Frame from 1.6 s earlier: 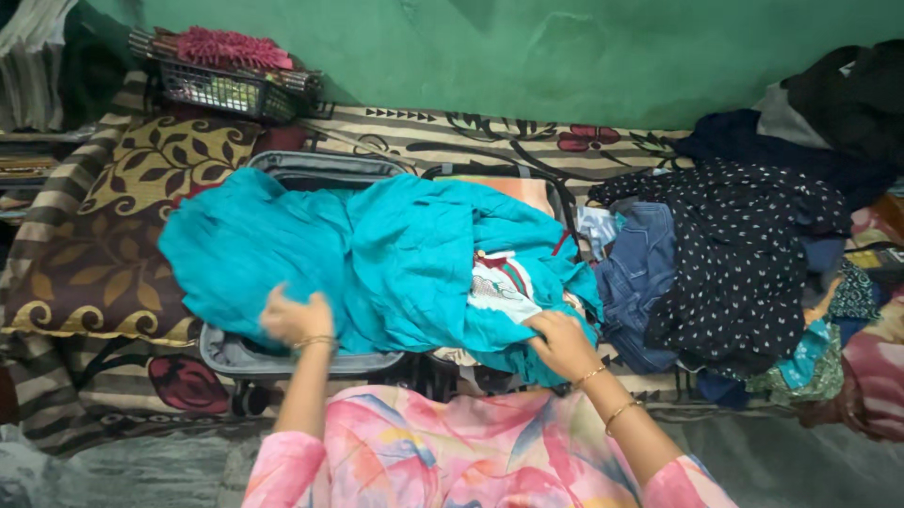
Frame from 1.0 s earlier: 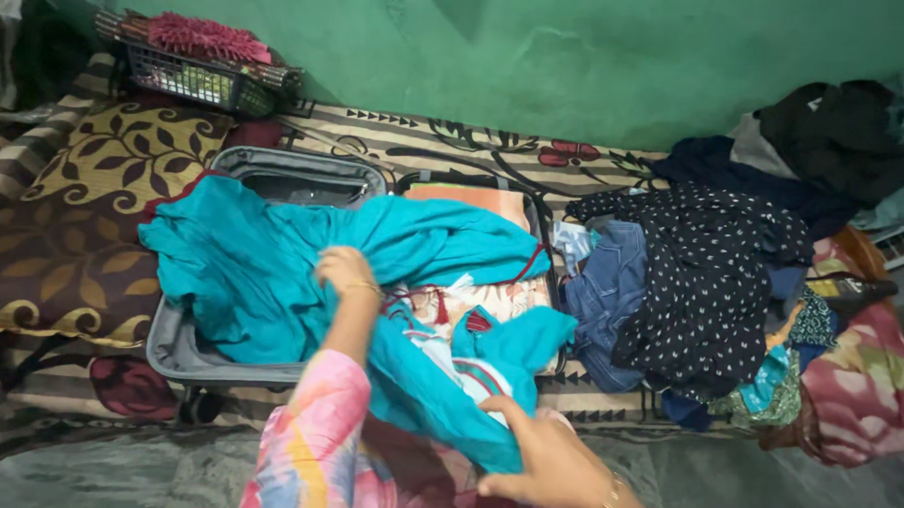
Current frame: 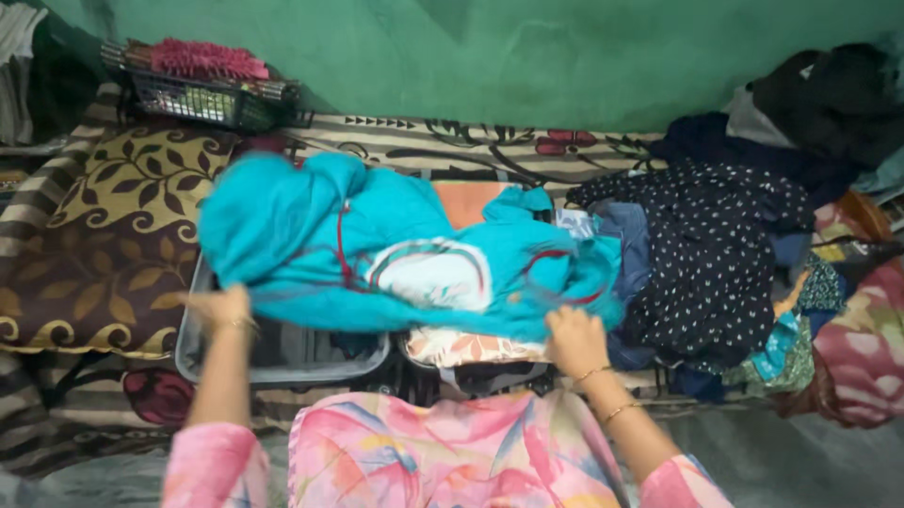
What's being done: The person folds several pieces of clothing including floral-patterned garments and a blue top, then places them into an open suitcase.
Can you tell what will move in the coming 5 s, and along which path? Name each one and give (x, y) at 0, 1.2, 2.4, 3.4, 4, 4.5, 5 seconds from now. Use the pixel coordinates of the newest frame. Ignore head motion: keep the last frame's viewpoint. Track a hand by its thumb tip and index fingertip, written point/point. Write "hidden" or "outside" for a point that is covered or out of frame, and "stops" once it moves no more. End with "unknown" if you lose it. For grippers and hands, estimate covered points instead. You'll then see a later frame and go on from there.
turquoise tunic with red trim: (403, 254) (405, 256) (361, 270) (340, 260) (361, 292) (324, 297) (321, 285)
left hand: (233, 286)/(168, 292) (303, 237)/(301, 229) (346, 306)/(346, 311) (335, 336)/(333, 301) (359, 375)/(363, 365) (310, 339)/(309, 341) (376, 357)/(376, 352)
right hand: (553, 336)/(552, 326) (594, 300)/(606, 288) (444, 393)/(449, 382) (529, 269)/(527, 254) (492, 326)/(492, 316) (446, 305)/(459, 306) (388, 339)/(397, 347)

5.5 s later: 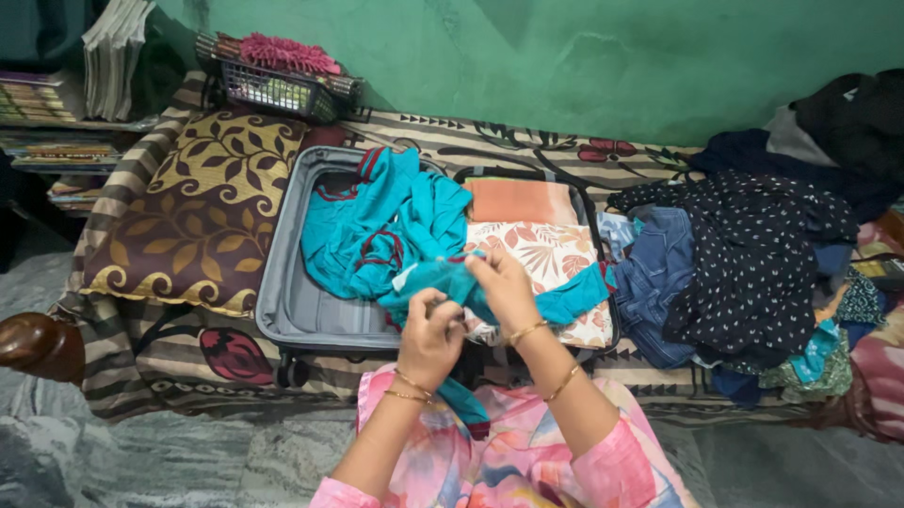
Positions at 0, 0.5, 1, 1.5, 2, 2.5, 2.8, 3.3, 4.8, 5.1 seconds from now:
turquoise tunic with red trim: (403, 243) (383, 242) (399, 215) (472, 237) (529, 248) (509, 250) (492, 206) (502, 247) (493, 250) (492, 252)
left hand: (455, 321)/(455, 309) (448, 316)/(427, 297) (367, 296)/(356, 290) (558, 416)/(581, 397) (455, 287)/(475, 295) (275, 187)/(298, 183) (411, 57)/(402, 78) (485, 267)/(476, 240) (474, 271)/(476, 253) (445, 255)/(446, 244)
right hand: (471, 259)/(475, 271) (405, 189)/(411, 200) (554, 71)/(547, 79) (673, 178)/(654, 173) (802, 227)/(781, 224) (847, 287)/(816, 267) (788, 275)/(758, 257) (717, 288)/(699, 279) (676, 274)/(672, 262) (709, 264)/(708, 249)

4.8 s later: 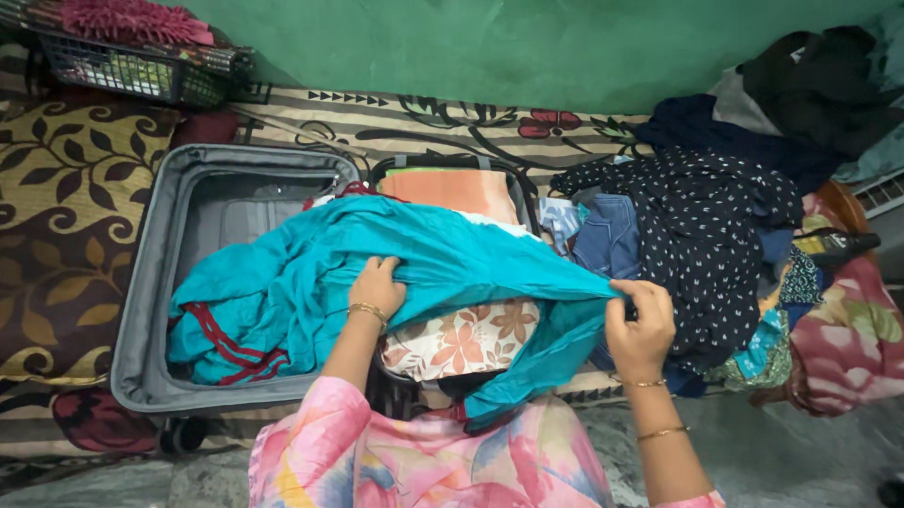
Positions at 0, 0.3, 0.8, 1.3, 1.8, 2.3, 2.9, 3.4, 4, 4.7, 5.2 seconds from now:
turquoise tunic with red trim: (410, 268) (407, 275) (412, 284) (457, 317) (430, 124) (534, 270) (526, 289) (522, 309) stops
left hand: (396, 285)/(397, 261) (358, 270)/(358, 255) (153, 255)/(159, 252) (121, 331)/(125, 335) outside (338, 365)/(333, 319) (354, 419)/(354, 402) (341, 406)/(334, 371) (332, 412)/(340, 363) (354, 431)/(360, 353) (386, 427)/(393, 407)
right hand: (620, 298)/(615, 283) (657, 288)/(655, 271) (720, 274)/(718, 254) (848, 259)/(868, 245) (833, 158)/(852, 149) (689, 293)/(711, 287) (390, 396)/(377, 359) (408, 413)/(399, 378) (426, 382)/(426, 374) (369, 440)/(372, 412) (409, 434)/(410, 420)

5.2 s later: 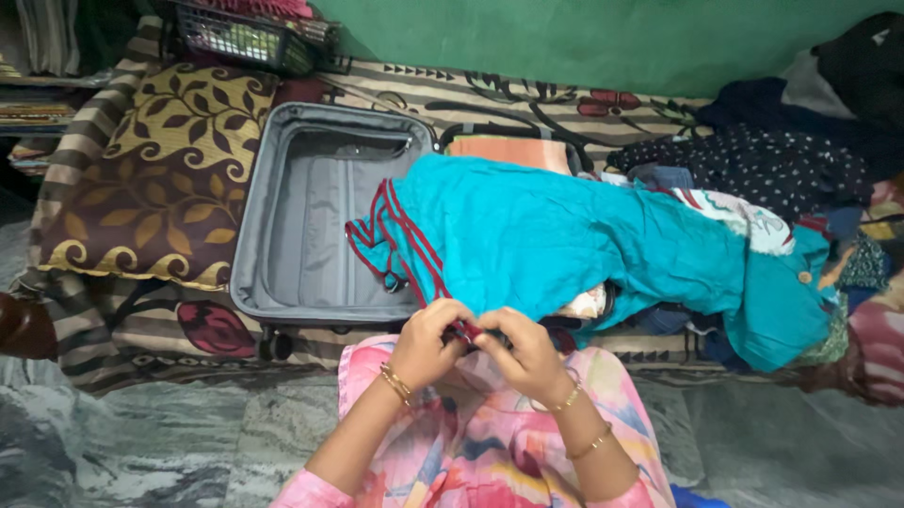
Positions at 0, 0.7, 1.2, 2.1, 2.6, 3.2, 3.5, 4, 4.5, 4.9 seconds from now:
turquoise tunic with red trim: (586, 243) (618, 249) (577, 114) (564, 183) (549, 242) (589, 210) (590, 166) (599, 239) (602, 235) (592, 217)
left hand: (458, 336)/(466, 317) (421, 236)/(422, 243) (464, 112)/(433, 62) (415, 85)/(392, 60) (400, 244)/(392, 233) (389, 265)/(384, 248) (341, 167)/(338, 161) (424, 317)/(420, 306) (457, 242)/(444, 229) (452, 207)/(446, 200)
right hand: (480, 338)/(482, 327) (786, 141)/(785, 136) (667, 67)/(672, 55) (709, 122)/(709, 123) (590, 230)/(587, 224) (714, 149)/(706, 143) (769, 109)/(759, 109) (754, 193)/(751, 196) (737, 195)/(734, 199) (699, 174)/(700, 167)

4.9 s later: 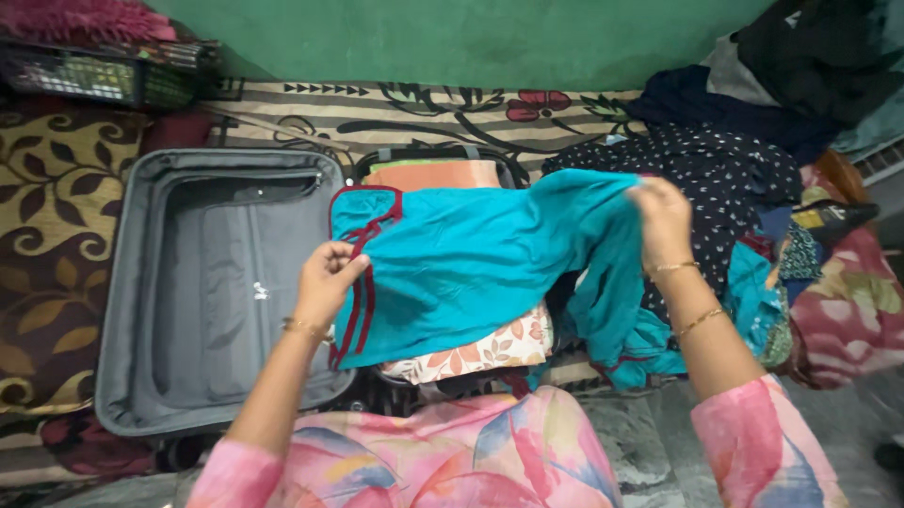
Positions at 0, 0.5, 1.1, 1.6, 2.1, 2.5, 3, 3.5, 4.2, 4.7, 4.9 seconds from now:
turquoise tunic with red trim: (523, 254) (449, 301) (452, 333) (462, 325) (462, 315) (460, 315) (446, 333) (450, 349) (447, 350) (444, 357) (434, 356)
left hand: (366, 260)/(358, 252) (320, 358)/(332, 329) (325, 377)/(316, 354) (260, 350)/(238, 338) (139, 345)/(98, 337) (131, 341)/(85, 335) (106, 325)/(62, 329) (92, 352)/(51, 368) (59, 346)/outside (80, 282)/(14, 295) (66, 297)/(1, 314)
right hand: (628, 193)/(628, 185) (451, 215)/(439, 203) (354, 360)/(363, 335) (434, 358)/(428, 343) (413, 346)/(426, 323) (381, 371)/(394, 339) (452, 412)/(455, 408) (451, 445)/(446, 433) (494, 409)/(491, 381) (457, 448)/(462, 423) (460, 439)/(468, 413)

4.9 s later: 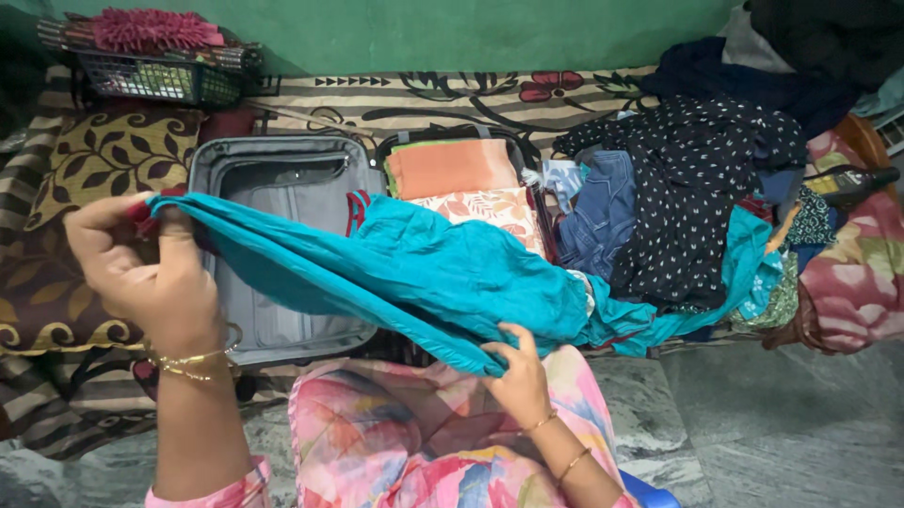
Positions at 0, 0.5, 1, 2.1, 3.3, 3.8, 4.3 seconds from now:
turquoise tunic with red trim: (452, 282) (455, 222) (442, 145) (385, 77) (480, 233) (477, 200) (499, 186)
left hand: (179, 200)/(142, 205) (146, 145)/(111, 140) (26, 49)/outside (17, 190)/outside (496, 302)/(504, 253) (471, 197)/(478, 182) (352, 166)/(357, 156)
right hand: (479, 372)/(486, 349) (605, 213)/(606, 212) (700, 116)/(708, 107) (624, 112)/(631, 102) (538, 303)/(534, 288) (522, 265)/(575, 256) (735, 148)/(753, 135)

